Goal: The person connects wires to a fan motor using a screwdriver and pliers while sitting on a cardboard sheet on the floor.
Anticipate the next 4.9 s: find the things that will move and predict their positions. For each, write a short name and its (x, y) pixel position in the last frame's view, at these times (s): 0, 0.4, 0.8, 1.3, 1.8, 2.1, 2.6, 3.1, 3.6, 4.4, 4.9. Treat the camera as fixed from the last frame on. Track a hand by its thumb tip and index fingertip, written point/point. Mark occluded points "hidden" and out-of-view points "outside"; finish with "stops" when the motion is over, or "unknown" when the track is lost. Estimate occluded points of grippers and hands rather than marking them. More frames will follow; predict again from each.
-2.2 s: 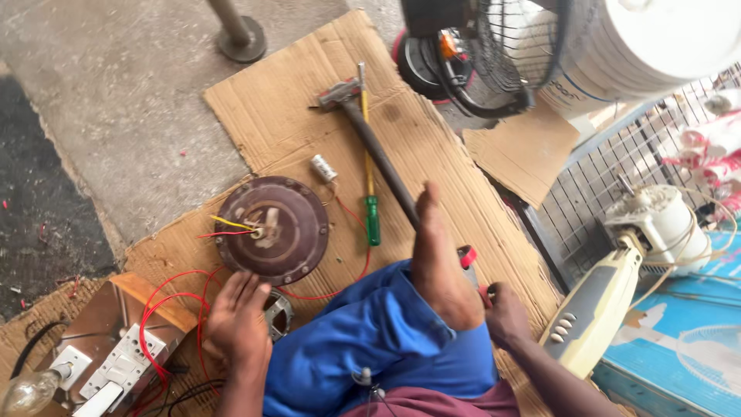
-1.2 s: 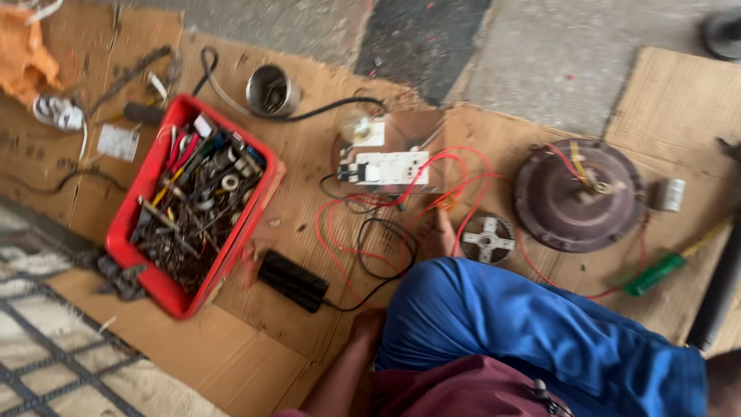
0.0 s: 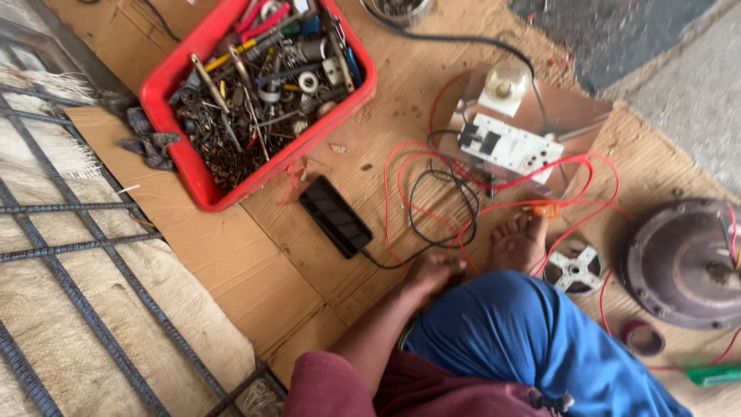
round maroon fan motor: (692, 264) (692, 264) (692, 264) (692, 264) (692, 264) (692, 264) (692, 264) (692, 264) (692, 264) (694, 304) (683, 307)
small yellow screwdriver: hidden hidden hidden outside outside outside outside (665, 411) outside (652, 342) (643, 346)
left hand: (465, 262)/(464, 273) (466, 274)/(471, 289) (508, 313)/(489, 273) outside outside outside outside (720, 347)/(693, 323) (691, 345)/(685, 309) outside outside
right hand: (574, 271)/(580, 252) (505, 240)/(507, 221) outside outside outside outside outside outside outside outside outside

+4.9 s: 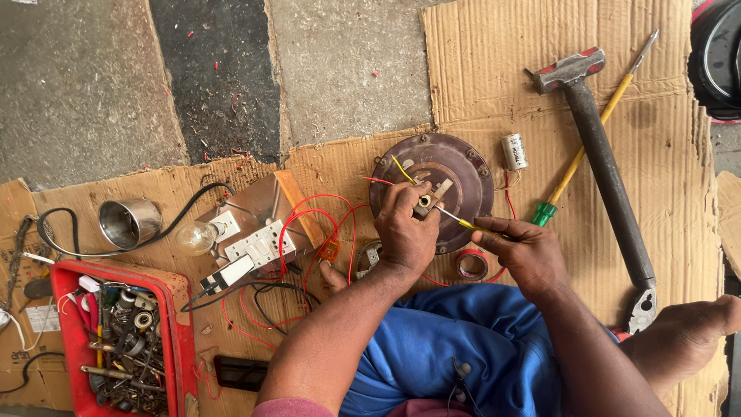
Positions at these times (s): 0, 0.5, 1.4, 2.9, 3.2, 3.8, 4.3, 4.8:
small yellow screwdriver: (464, 222) (470, 228) (466, 236) (460, 236) (464, 240) stops
right hand: (475, 239)/(476, 224) (481, 236)/(476, 232) (473, 229)/(464, 244) (457, 252)/(460, 237) (461, 255)/(465, 238) (457, 255)/(462, 238) (457, 251)/(460, 236) (465, 247)/(461, 236)

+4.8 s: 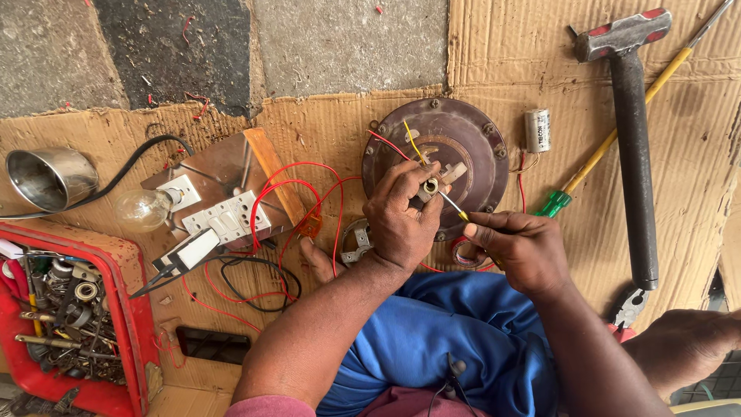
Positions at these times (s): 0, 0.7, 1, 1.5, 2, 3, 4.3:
small yellow screwdriver: (462, 214) (557, 225) (568, 108) (634, 138) (532, 158) (496, 159) (527, 212)
white cylindrical capacitor: (537, 131) (537, 131) (542, 119) (581, 129) (491, 135) (456, 187) (424, 167)
left hand: (438, 188)/(434, 165) (447, 194)/(441, 169) (445, 193)/(444, 163) (437, 194)/(426, 164) (438, 194)/(425, 170) (438, 190)/(426, 169) (405, 244)/(404, 229)
right hand: (475, 232)/(469, 218) (542, 224)/(538, 209) (526, 129)/(573, 112) (593, 122)/(597, 128) (498, 148)/(498, 103) (465, 158)/(459, 149) (501, 196)/(495, 203)

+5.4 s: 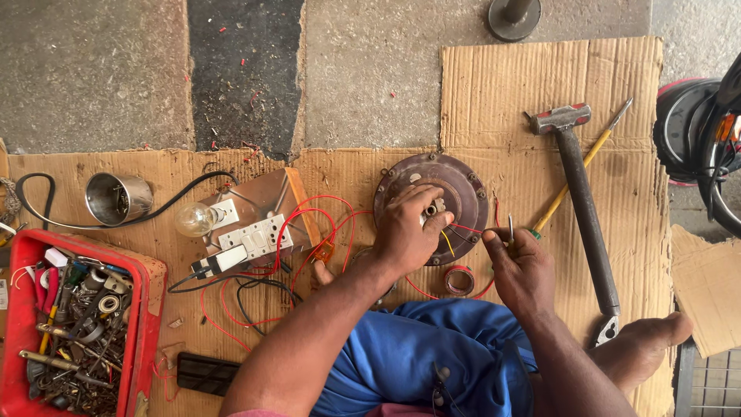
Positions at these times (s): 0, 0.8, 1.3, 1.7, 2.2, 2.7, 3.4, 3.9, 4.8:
round maroon fan motor: (431, 208) (436, 206) (436, 211) (446, 232) (440, 272) (444, 275) (439, 287) (442, 287) (446, 292)
small yellow screwdriver: (511, 241) (535, 238) (500, 229) (526, 240) (518, 271) (513, 270) (503, 268) (454, 226) (728, 356)
white cylindrical capacitor: hidden (417, 211) (452, 205) (447, 181) (430, 227) (429, 231) (423, 244) (423, 246) (431, 248)
left hand: (450, 214)/(440, 189) (396, 199)/(393, 207) (379, 201)/(388, 205) (386, 213)/(383, 232) (375, 263)/(378, 281) (380, 275)/(374, 293) (394, 265)/(395, 254) (399, 278)/(401, 262) (396, 283)/(391, 263)
right hand: (486, 235)/(490, 237) (511, 218)/(510, 230) (488, 210)/(482, 222) (501, 223)/(502, 225) (492, 264)/(484, 267) (490, 264)/(488, 263) (475, 252)/(478, 249) (424, 232)/(432, 218) (727, 354)/(720, 325)

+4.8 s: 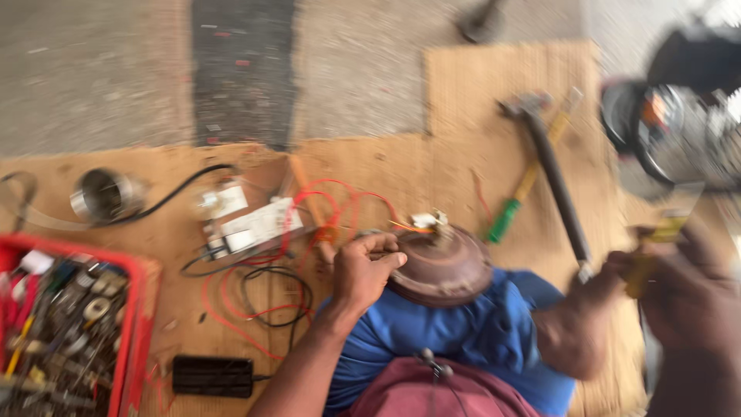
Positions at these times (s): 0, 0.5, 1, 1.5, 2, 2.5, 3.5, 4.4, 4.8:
small yellow screwdriver: (660, 241) (607, 325) (528, 247) stops
red-handled pliers: hidden hidden hidden (604, 331) (621, 277) (483, 256) (473, 259) (499, 242) (480, 250)
left hand: (400, 249)/(393, 235) (427, 239)/(428, 224) (439, 246)/(440, 232) (434, 237)/(440, 233) (438, 227)/(442, 224) (445, 226)/(447, 221) (449, 227)/(452, 233) (454, 225)/(459, 226) (455, 228)/(457, 229)
right hand: (660, 246)/(652, 232) (595, 336)/(596, 326) (583, 303)/(589, 297) (594, 357)/(588, 351) (606, 321)/(599, 327) (483, 294)/(487, 300) (477, 298)/(487, 314) (496, 286)/(501, 283) (485, 294)/(499, 289)

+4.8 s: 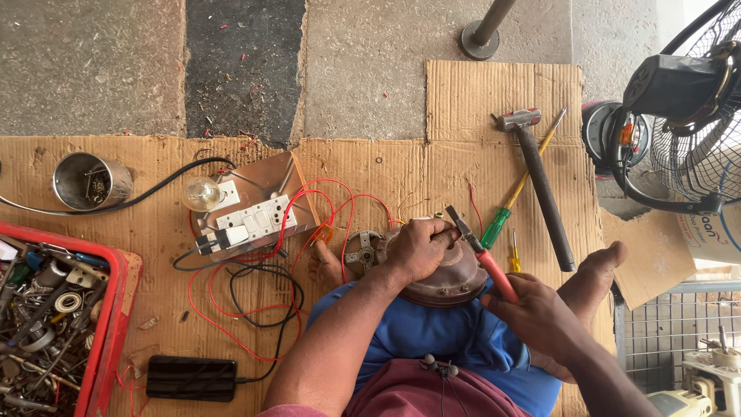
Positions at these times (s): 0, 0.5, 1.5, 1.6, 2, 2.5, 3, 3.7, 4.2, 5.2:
red-handled pliers: (482, 255) (477, 264) (505, 206) (498, 195) (501, 173) (498, 179) stops
left hand: (457, 232)/(457, 234) (453, 230)/(450, 240) (442, 221)/(450, 226) (442, 223)/(448, 226) (415, 230)/(418, 223) (419, 234)/(419, 225) (434, 233)/(435, 229) (435, 241)/(436, 235) (441, 238)/(440, 231) (449, 234)/(434, 229)
right hand: (485, 299)/(495, 295) (473, 293)/(479, 319) (498, 248)/(494, 246) (493, 233)/(496, 227) (494, 209)/(503, 192) (434, 201)/(446, 172) (446, 244)/(449, 235) (447, 245)/(446, 236) (449, 243)/(447, 236) (465, 239)/(460, 244)

